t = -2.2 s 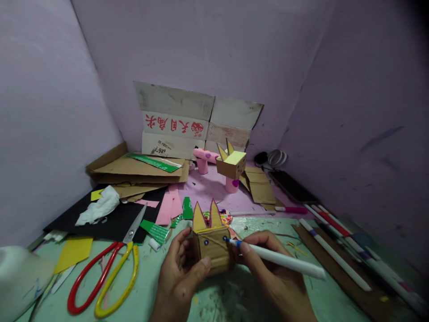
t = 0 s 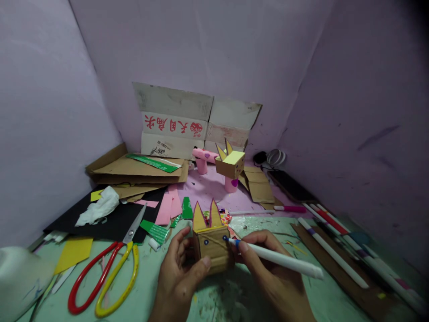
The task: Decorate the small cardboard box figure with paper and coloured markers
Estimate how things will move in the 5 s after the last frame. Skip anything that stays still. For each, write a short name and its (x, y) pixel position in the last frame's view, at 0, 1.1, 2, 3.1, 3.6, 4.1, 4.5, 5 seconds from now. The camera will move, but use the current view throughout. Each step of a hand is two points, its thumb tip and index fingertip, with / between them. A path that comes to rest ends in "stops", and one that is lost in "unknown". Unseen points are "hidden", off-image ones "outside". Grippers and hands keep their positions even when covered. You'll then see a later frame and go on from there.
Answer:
white marker with blue tip: (276, 258) (276, 264) (279, 260) (266, 280) stops
left hand: (209, 252)/(191, 229) (211, 252)/(189, 229) (211, 253)/(190, 229) (216, 256)/(191, 227) (217, 258)/(193, 228) stops
right hand: (239, 238)/(243, 249) (238, 243)/(241, 253) (241, 241)/(243, 249) (226, 258)/(227, 264) stops

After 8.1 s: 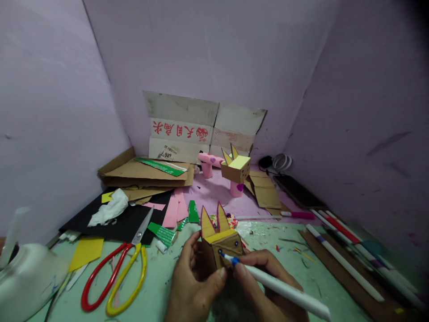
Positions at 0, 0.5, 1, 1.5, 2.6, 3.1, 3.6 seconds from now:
cardboard box head with pointed ears and blue eyes: (223, 250) (223, 249) (223, 249) (222, 249) (219, 252) (223, 254) (242, 239)
white marker with blue tip: (276, 285) (277, 286) (279, 286) (280, 286) (292, 269) (272, 263) (290, 248)
left hand: (225, 263)/(202, 233) (224, 264)/(201, 232) (224, 263)/(202, 232) (219, 261)/(202, 233) (211, 256)/(203, 233) (215, 265)/(205, 231) (120, 271)/(133, 252)

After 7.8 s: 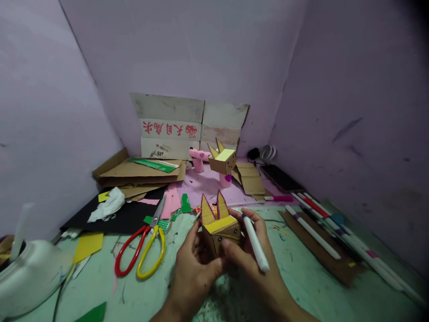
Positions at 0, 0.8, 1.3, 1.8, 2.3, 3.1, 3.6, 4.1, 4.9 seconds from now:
cardboard box head with pointed ears and blue eyes: (222, 235) (222, 235) (223, 235) (223, 236) (214, 230) (224, 220) (238, 210) stops
white marker with blue tip: (255, 241) (256, 246) (257, 245) (257, 247) (264, 233) (260, 226) (273, 214) (272, 213) (268, 214)
scissors with red and yellow handles: (147, 238) (147, 238) (147, 238) (147, 238) (147, 238) (145, 240) (145, 226) (159, 228) (143, 229)
left hand: (231, 253)/(204, 215) (232, 257)/(204, 218) (232, 256)/(202, 218) (232, 255)/(203, 219) (217, 249)/(209, 213) (143, 244)/(148, 228) (153, 220)/(151, 216) (157, 227)/(163, 211) (152, 222)/(150, 218)
right hand: (226, 238)/(241, 213) (225, 239)/(241, 213) (224, 238)/(241, 213) (223, 240)/(239, 213) (232, 229)/(245, 208) (233, 225)/(243, 206) (245, 212)/(257, 195) (244, 212)/(256, 196) (243, 210)/(254, 199)

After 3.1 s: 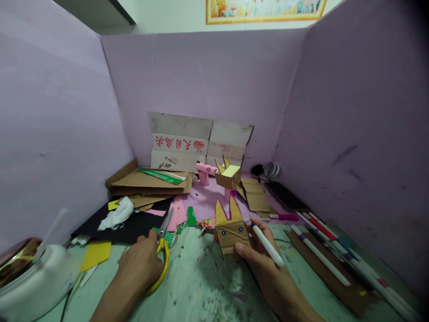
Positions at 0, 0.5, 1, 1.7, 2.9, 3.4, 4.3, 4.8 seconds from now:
cardboard box head with pointed ears and blue eyes: (232, 235) (245, 226) (245, 225) (244, 224) (250, 220) (237, 232) (221, 250) (227, 261)
white marker with blue tip: (267, 244) (280, 233) (278, 231) (274, 232) (286, 231) (272, 242) (258, 259) (288, 276)
scissors with red and yellow handles: (154, 250) (158, 237) (170, 240) (153, 239) (194, 254) (163, 243) (152, 246) (152, 246)
left hand: (150, 256)/(155, 239) (163, 231)/(160, 227) (166, 238)/(171, 223) (160, 233)/(157, 229) (194, 257)/(198, 248) (170, 239)/(168, 224) (210, 263)/(210, 230) (225, 277)/(226, 244)
right hand: (241, 241)/(250, 222) (252, 229)/(264, 212) (252, 228)/(263, 214) (251, 226)/(260, 216) (257, 227)/(270, 207) (245, 237)/(253, 219) (234, 256)/(236, 234) (258, 236)/(260, 233)

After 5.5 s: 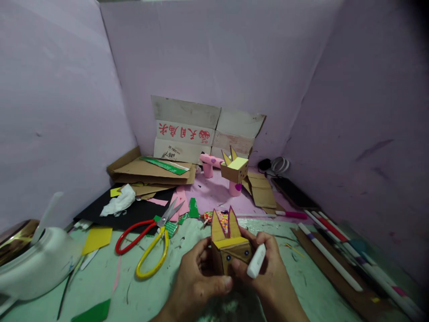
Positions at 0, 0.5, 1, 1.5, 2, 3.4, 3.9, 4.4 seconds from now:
cardboard box head with pointed ears and blue eyes: (233, 254) (233, 254) (233, 253) (233, 253) (233, 252) (223, 242) (221, 243) (224, 260)
white marker with blue tip: (257, 260) (257, 261) (256, 262) (257, 263) (257, 263) (266, 246) (262, 250) (287, 245)
left hand: (237, 284)/(228, 238) (240, 286)/(230, 240) (240, 287)/(230, 239) (240, 287)/(231, 238) (239, 285)/(230, 238) (218, 252)/(217, 227) (218, 256)/(219, 225) (211, 255)/(220, 234)
right hand: (233, 254)/(255, 247) (233, 254)/(255, 247) (234, 254)/(256, 246) (233, 254)/(257, 246) (234, 253)/(257, 244) (240, 237)/(260, 234) (239, 239)/(259, 238) (257, 228)/(280, 231)

